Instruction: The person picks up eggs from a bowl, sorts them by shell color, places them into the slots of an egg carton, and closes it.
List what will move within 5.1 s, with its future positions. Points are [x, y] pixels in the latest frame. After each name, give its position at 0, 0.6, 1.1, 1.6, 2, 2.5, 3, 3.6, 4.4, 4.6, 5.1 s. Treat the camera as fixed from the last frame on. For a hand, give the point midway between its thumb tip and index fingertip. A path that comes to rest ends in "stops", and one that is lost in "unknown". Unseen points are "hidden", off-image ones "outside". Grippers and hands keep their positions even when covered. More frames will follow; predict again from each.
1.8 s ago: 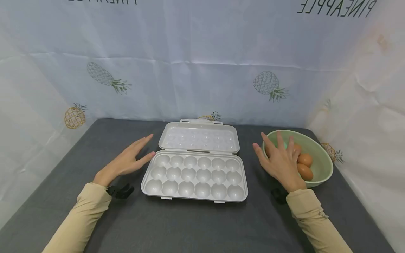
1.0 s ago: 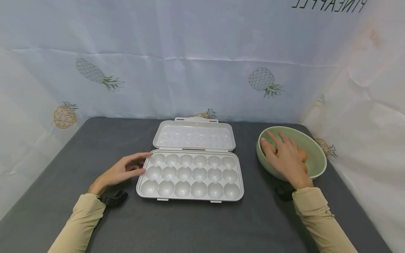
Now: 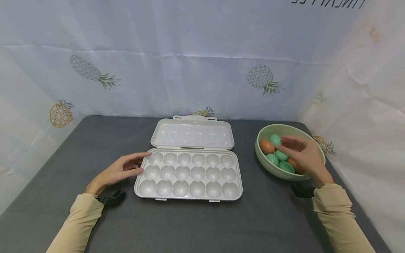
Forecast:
green egg: [272, 160] [272, 160] [272, 160] [272, 160] [272, 160] [272, 160] [270, 156] [269, 153] [269, 144] [269, 140] [257, 135]
right hand: [282, 143] [278, 149] [275, 154] [271, 155] [268, 156] [266, 159] [265, 156] [265, 153] [270, 143] [270, 139] [259, 133]

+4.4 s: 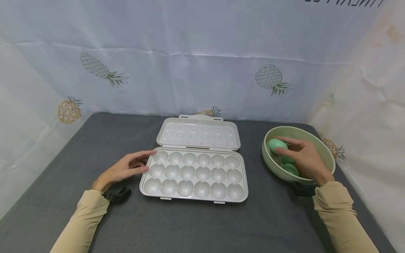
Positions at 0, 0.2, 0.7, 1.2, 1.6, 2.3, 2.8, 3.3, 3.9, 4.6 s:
green egg: [277, 146] [277, 142] [265, 137] [251, 136] [245, 136] [229, 136] [216, 136] [208, 138] [194, 141] [172, 145]
right hand: [278, 145] [278, 141] [266, 135] [250, 135] [243, 135] [227, 137] [214, 137] [205, 139] [191, 142] [166, 146]

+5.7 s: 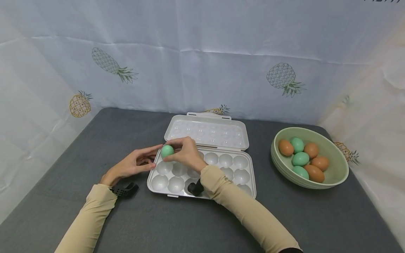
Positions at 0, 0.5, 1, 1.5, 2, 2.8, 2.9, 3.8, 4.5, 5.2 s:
right hand: [162, 153] [162, 155] [162, 154] [167, 146] [189, 136] [239, 129] [244, 129] [287, 142] [301, 154] [303, 162]

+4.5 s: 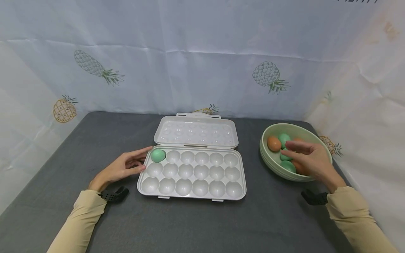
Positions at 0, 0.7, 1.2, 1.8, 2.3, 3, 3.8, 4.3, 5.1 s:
green egg: [288, 167] [288, 167] [288, 167] [288, 167] [285, 166] [283, 163] [275, 146] [263, 137] [233, 131]
right hand: [287, 149] [290, 157] [286, 162] [282, 168] [281, 167] [280, 165] [276, 145] [262, 134] [233, 130]

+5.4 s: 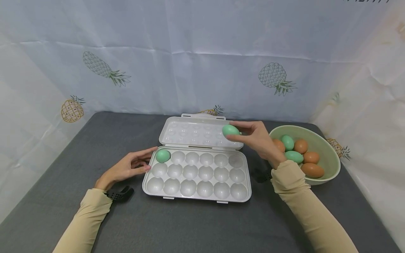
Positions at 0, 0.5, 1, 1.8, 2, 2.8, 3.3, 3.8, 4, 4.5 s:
green egg: [231, 132] [215, 133] [203, 135] [183, 140] [180, 144] [178, 156] stops
right hand: [230, 131] [213, 132] [198, 135] [178, 140] [175, 144] [172, 156] [172, 158] [172, 157] [172, 156] [172, 151]

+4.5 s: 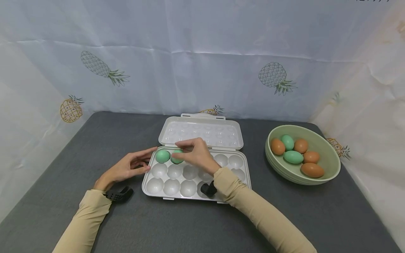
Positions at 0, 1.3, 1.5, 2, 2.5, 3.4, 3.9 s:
right hand: [172, 151] [223, 133] [232, 133] [249, 133] [268, 137] [292, 148] [288, 153]

